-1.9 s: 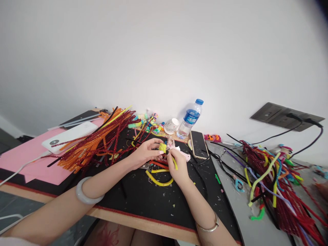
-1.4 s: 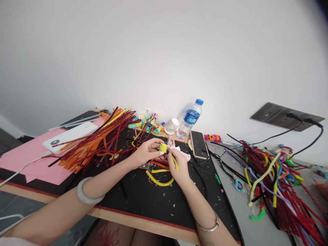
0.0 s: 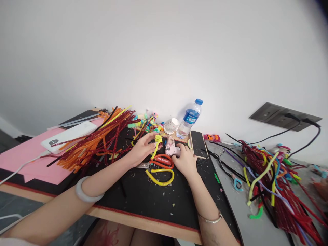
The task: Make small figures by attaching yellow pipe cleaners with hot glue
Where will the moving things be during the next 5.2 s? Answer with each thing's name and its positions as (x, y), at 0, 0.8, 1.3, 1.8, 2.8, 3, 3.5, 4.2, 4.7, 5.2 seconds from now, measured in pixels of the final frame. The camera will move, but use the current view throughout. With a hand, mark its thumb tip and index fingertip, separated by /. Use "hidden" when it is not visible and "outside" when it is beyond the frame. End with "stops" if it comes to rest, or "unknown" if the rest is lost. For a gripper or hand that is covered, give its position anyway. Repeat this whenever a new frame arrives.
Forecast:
yellow pipe cleaner figure: (158, 139) (154, 136) (155, 136) (154, 135) (162, 144) (163, 145) (163, 145) (161, 148) (160, 149) (162, 151)
left hand: (158, 144)/(159, 135) (155, 140)/(154, 132) (155, 140)/(154, 132) (154, 139)/(153, 131) (162, 150)/(162, 141) (161, 150)/(163, 141) (160, 148)/(163, 142) (160, 146)/(164, 142) (160, 145)/(162, 145) (162, 150)/(163, 147)
right hand: (175, 156)/(177, 147) (172, 152)/(170, 149) (172, 151)/(171, 146) (176, 150)/(176, 145) (174, 150)/(175, 158) (174, 149)/(176, 158) (172, 150)/(174, 159) stops

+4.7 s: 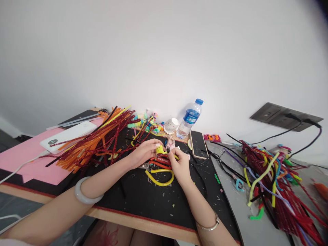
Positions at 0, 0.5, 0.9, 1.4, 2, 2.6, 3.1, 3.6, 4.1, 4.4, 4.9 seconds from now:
yellow pipe cleaner figure: (160, 150) (162, 152) (163, 152) (164, 154) (163, 154) (159, 151) (156, 145) (157, 143) (154, 138) stops
pink hot glue gun: (172, 145) (172, 145) (172, 145) (172, 145) (172, 145) (172, 145) (172, 145) (172, 148) (180, 146) (178, 147) (177, 147)
left hand: (160, 145)/(162, 145) (162, 150)/(163, 147) (162, 153)/(165, 149) (163, 154)/(166, 152) (162, 159)/(164, 153) (162, 156)/(162, 152) (159, 148)/(158, 144) (158, 146)/(158, 142) (154, 140)/(155, 137) stops
right hand: (170, 152)/(171, 159) (171, 152)/(172, 159) (172, 151)/(173, 159) (173, 151)/(173, 158) (172, 151)/(173, 159) (172, 152)/(172, 161) (172, 154)/(168, 155) (176, 156)/(177, 146) (175, 150)/(175, 143) (173, 152)/(172, 146) (173, 152)/(171, 148)

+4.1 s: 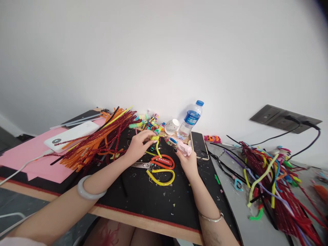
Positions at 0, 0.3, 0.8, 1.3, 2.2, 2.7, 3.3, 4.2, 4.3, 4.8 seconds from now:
yellow pipe cleaner figure: (155, 139) (154, 138) (155, 139) (155, 139) (156, 140) (157, 140) (162, 151) (164, 155) (165, 156) (164, 152)
pink hot glue gun: (181, 146) (179, 148) (178, 148) (179, 148) (182, 146) (172, 148) (172, 145) stops
left hand: (156, 141)/(156, 137) (155, 140)/(156, 136) (156, 140)/(156, 137) (156, 141)/(156, 138) (156, 142)/(158, 139) (157, 143)/(157, 139) (161, 152)/(164, 151) (165, 159)/(166, 156) (165, 157)/(166, 157) (162, 154)/(165, 150)
right hand: (176, 150)/(176, 144) (174, 152)/(173, 147) (174, 152)/(172, 148) (174, 151)/(173, 145) (177, 149)/(176, 144) (175, 155)/(175, 144) (173, 152)/(172, 157) stops

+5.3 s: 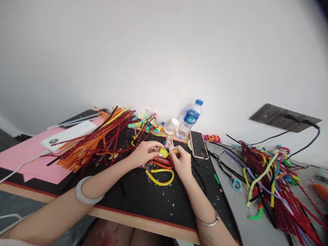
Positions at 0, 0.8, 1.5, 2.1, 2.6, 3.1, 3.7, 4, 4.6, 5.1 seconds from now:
yellow pipe cleaner figure: (163, 152) (162, 154) (158, 150) (157, 144) (155, 142) stops
pink hot glue gun: (170, 144) (170, 144) (170, 144) (171, 148) (177, 144) (177, 147) (177, 147) (178, 147) (178, 146) (174, 145)
left hand: (161, 154)/(164, 150) (163, 158)/(164, 153) (161, 154)/(158, 151) (159, 148)/(157, 142) (158, 145)/(156, 139) (154, 142)/(152, 136) (155, 143)/(153, 137) stops
right hand: (170, 151)/(172, 156) (171, 150)/(171, 155) (167, 155)/(167, 162) (177, 154)/(178, 145) (177, 150)/(178, 144) (173, 152)/(171, 148) (173, 152)/(171, 147) (173, 151)/(172, 147) (174, 150)/(173, 147) (177, 153)/(178, 143)

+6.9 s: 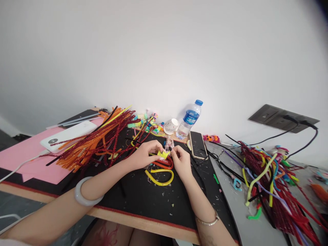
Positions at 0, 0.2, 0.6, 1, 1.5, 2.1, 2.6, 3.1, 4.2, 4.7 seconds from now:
yellow pipe cleaner figure: (163, 154) (163, 154) (162, 151) (161, 149) (161, 149) (161, 150) (160, 148) (155, 141) (154, 138) (154, 138)
pink hot glue gun: (170, 143) (170, 143) (170, 143) (170, 143) (170, 143) (170, 143) (170, 143) (172, 148) (177, 148) (178, 147)
left hand: (162, 158)/(162, 153) (163, 158)/(162, 152) (164, 155)/(167, 148) (163, 150)/(166, 146) (160, 146)/(163, 145) (160, 148)/(162, 147) (158, 147)/(160, 147) (153, 140)/(154, 139) stops
right hand: (172, 150)/(172, 156) (171, 150)/(171, 158) (170, 151)/(171, 159) (171, 150)/(172, 159) (170, 153)/(169, 158) (170, 153)/(170, 160) (174, 151)/(171, 155) (177, 157)/(177, 147) (172, 151)/(170, 146) (171, 152)/(170, 146)

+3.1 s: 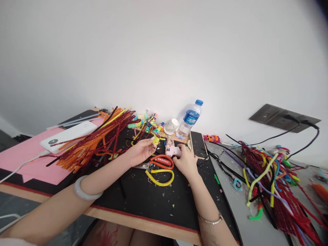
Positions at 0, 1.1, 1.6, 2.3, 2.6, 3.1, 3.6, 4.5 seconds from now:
yellow pipe cleaner figure: (155, 141) (154, 138) (155, 138) (154, 138) (154, 137) (155, 140) (160, 148) (161, 148)
pink hot glue gun: (172, 148) (177, 148) (178, 148) (182, 146) (183, 147) (173, 147) (170, 144) (170, 144)
left hand: (153, 140)/(154, 140) (153, 139)/(152, 138) (153, 139)/(153, 138) (153, 138)/(153, 138) (151, 137)/(151, 138) (153, 139)/(152, 140) (161, 148)/(165, 146) (162, 149)/(164, 147)
right hand: (177, 157)/(177, 147) (172, 151)/(170, 146) (171, 152)/(170, 146) (175, 150)/(175, 144) (176, 150)/(176, 144) (176, 154)/(178, 144) (172, 154)/(168, 153) (169, 155)/(166, 157)

